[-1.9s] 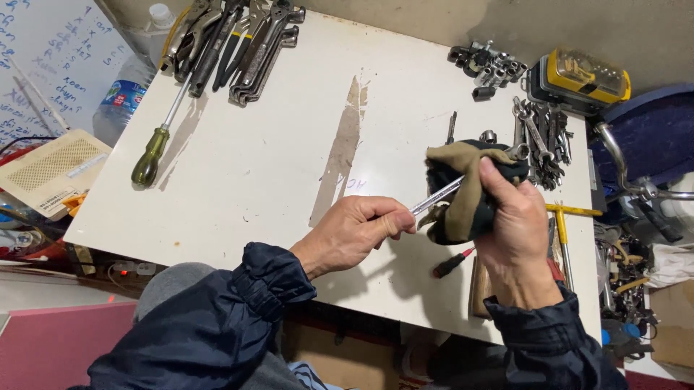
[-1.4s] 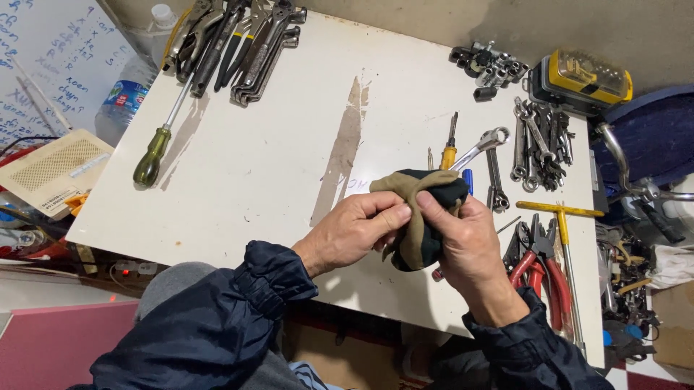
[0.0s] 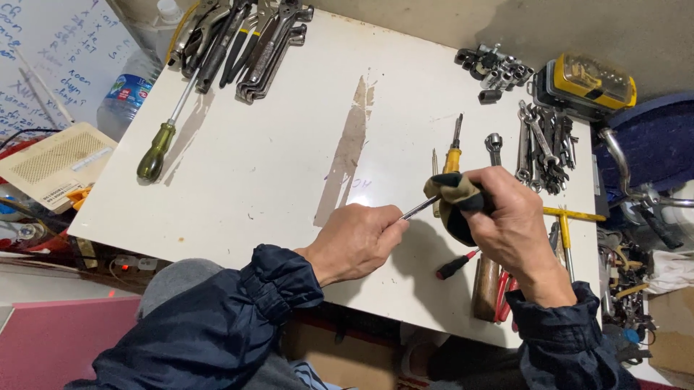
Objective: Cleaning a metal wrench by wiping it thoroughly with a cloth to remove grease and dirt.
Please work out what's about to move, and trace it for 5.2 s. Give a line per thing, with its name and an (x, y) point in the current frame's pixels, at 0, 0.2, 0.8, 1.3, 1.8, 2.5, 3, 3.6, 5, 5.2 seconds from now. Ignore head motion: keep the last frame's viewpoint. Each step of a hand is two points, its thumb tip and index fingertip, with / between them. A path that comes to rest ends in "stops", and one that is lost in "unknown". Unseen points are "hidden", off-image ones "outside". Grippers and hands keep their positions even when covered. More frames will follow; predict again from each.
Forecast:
silver offset ring wrench: (420, 208) (424, 212) (427, 209) (423, 216) (421, 218) (416, 222) (425, 225) (427, 224) (422, 196) (419, 209)
tan and dark green cloth: (458, 202) (463, 198) (470, 199) (455, 194) (455, 196) (442, 208) (463, 221) (462, 223) (470, 176) (446, 193)
left hand: (400, 219)/(395, 240) (407, 224)/(401, 244) (409, 213)/(419, 228) (410, 220)/(421, 233) (410, 218)/(421, 235) (410, 224)/(414, 235) (415, 225)/(425, 231) (417, 225)/(420, 222) (402, 199)/(411, 204) (403, 209)/(412, 213)
right hand: (455, 198)/(451, 184) (458, 184)/(456, 178) (473, 191)/(486, 168) (453, 178)/(459, 173) (456, 178)/(459, 170) (437, 187)/(448, 173) (500, 177)/(464, 186) (461, 169)/(467, 196) (476, 160)/(477, 154) (432, 175)/(435, 168)

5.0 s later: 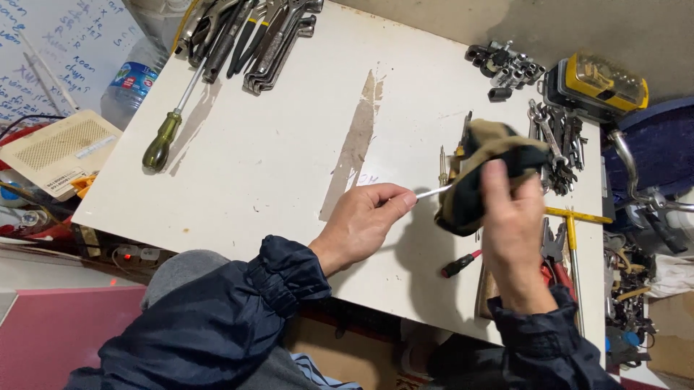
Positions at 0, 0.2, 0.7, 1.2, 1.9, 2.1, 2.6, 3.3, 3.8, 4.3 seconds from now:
silver offset ring wrench: (432, 192) (429, 205) (428, 206) (437, 204) (444, 210) (439, 212) (425, 218) (421, 215) (434, 211) (439, 215)
tan and dark green cloth: (483, 173) (458, 190) (463, 193) (480, 193) (490, 198) (481, 196) (465, 213) (458, 215) (476, 195) (481, 195)
left hand: (412, 194)/(420, 200) (412, 204)/(420, 209) (412, 206)/(418, 208) (417, 206)/(427, 210) (422, 212)/(433, 223) (423, 214)/(427, 219) (416, 221)/(420, 219) (411, 222)/(412, 216) (422, 215)/(426, 213) (425, 210)/(429, 226)
right hand: (490, 157)/(491, 151) (443, 170)/(447, 164) (468, 168)/(469, 168) (500, 165)/(491, 167) (512, 166)/(499, 158) (483, 176)/(486, 175) (449, 204)/(457, 194) (448, 214)/(447, 199) (468, 180)/(472, 175) (498, 159)/(489, 160)

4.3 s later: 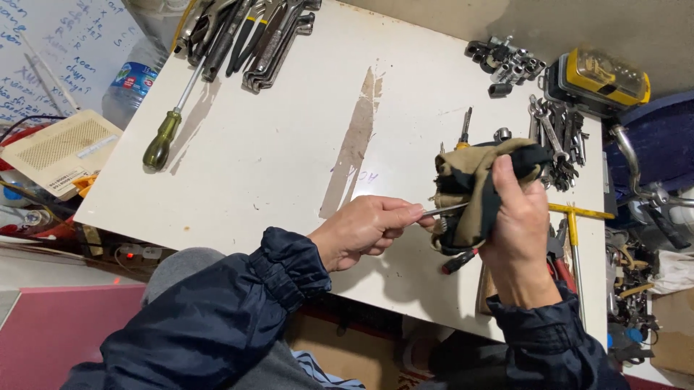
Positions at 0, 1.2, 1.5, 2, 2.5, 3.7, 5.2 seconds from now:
silver offset ring wrench: (437, 211) (428, 213) (438, 211) (429, 220) (433, 221) (439, 221) (419, 192)
tan and dark green cloth: (479, 191) (463, 200) (483, 197) (459, 211) (466, 213) (472, 206) (475, 187)
left hand: (423, 206)/(428, 222) (418, 212)/(419, 214) (427, 212)/(433, 227) (419, 218)/(412, 232) (420, 220)/(414, 234) (429, 218)/(427, 235) (406, 194)/(401, 217)
right hand: (497, 154)/(488, 156) (457, 174)/(460, 172) (504, 165)/(489, 158) (453, 197)/(445, 191) (460, 198)/(455, 190) (454, 179)/(471, 175) (500, 133)/(480, 154)

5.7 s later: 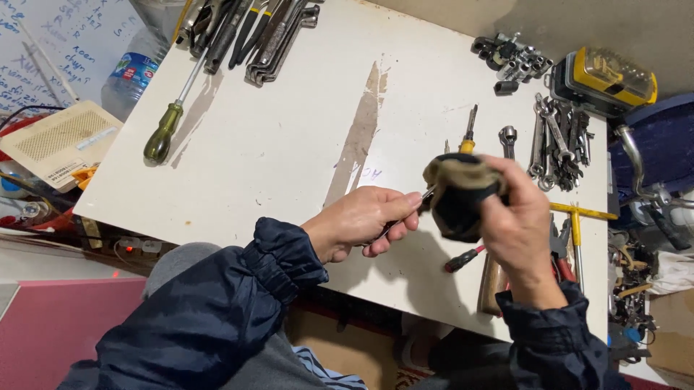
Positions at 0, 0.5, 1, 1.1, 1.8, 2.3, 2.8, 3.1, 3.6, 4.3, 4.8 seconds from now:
tan and dark green cloth: (461, 194) (469, 172) (463, 196) (479, 182) (453, 201) (449, 193) (450, 201) (453, 203) (450, 197) (453, 203) (491, 179)
left hand: (419, 193)/(415, 227) (418, 192)/(416, 223) (419, 197)/(417, 228) (416, 195)/(416, 224) (418, 201)/(414, 229) (412, 202)/(412, 229) (414, 201)/(412, 228) (414, 200)/(412, 226) (415, 203)/(415, 230) (415, 202)/(414, 228) (411, 192)/(426, 205)
right hand: (476, 183)/(470, 165) (482, 171)/(476, 156) (474, 169)/(474, 156) (497, 156)/(502, 144) (454, 182)/(455, 162) (454, 186)/(449, 166) (461, 179)/(464, 161) (458, 185)/(456, 166) (455, 187)/(453, 168) (455, 193)/(456, 168) (521, 162)/(525, 142)

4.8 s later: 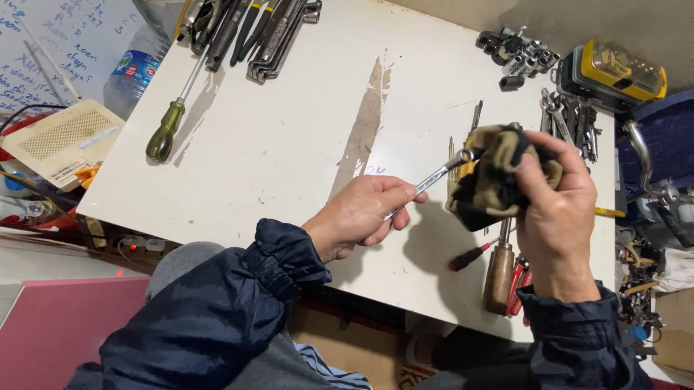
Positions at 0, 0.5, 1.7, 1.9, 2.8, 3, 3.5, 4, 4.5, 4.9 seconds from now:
silver offset ring wrench: (423, 185) (438, 208) (417, 201) (419, 195) (425, 199) (430, 195) (433, 205) (434, 199) (437, 201) (431, 195)
tan and dark green cloth: (493, 175) (471, 196) (460, 212) (465, 209) (468, 203) (469, 195) (463, 189) (474, 199) (469, 198) (465, 193)
left hand: (412, 189)/(427, 203) (432, 205)/(442, 220) (409, 204)/(393, 216) (409, 196)/(402, 205) (421, 205)/(420, 223) (426, 202)/(430, 214) (428, 206)/(437, 223) (423, 190)/(431, 210) (429, 206)/(433, 211) (422, 195)/(426, 209)
right hand: (524, 158)/(529, 137) (499, 171)/(499, 154) (470, 211)/(451, 193) (471, 199)/(461, 182) (485, 188)/(486, 173) (491, 174)/(500, 159) (462, 179)/(473, 163) (505, 163)/(514, 157) (483, 171)/(500, 157) (471, 171)/(488, 156)

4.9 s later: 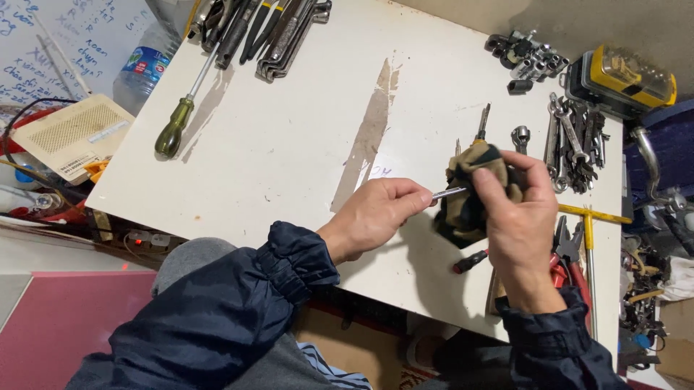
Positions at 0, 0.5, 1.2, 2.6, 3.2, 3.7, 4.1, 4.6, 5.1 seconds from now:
silver offset ring wrench: (438, 195) (447, 193) (448, 186) (463, 173) (473, 166) (467, 173) (469, 174) (481, 163) (493, 178)
tan and dark green cloth: (472, 194) (481, 195) (455, 205) (483, 190) (448, 209) (452, 205) (478, 190) (439, 215) (494, 191)
left hand: (429, 195)/(433, 209) (431, 190)/(431, 212) (431, 183)/(435, 206) (426, 180)/(435, 197) (430, 193)/(430, 200) (429, 195)/(433, 215) (427, 182)/(430, 211) (437, 195)/(436, 205) (440, 204)/(449, 204)
right hand: (479, 172)/(496, 158) (517, 167)/(514, 150) (479, 174)/(476, 163) (526, 156)/(505, 140) (460, 166)/(457, 168) (462, 168)/(458, 158) (510, 154)/(501, 140) (452, 177)/(451, 177) (526, 158)/(515, 139)

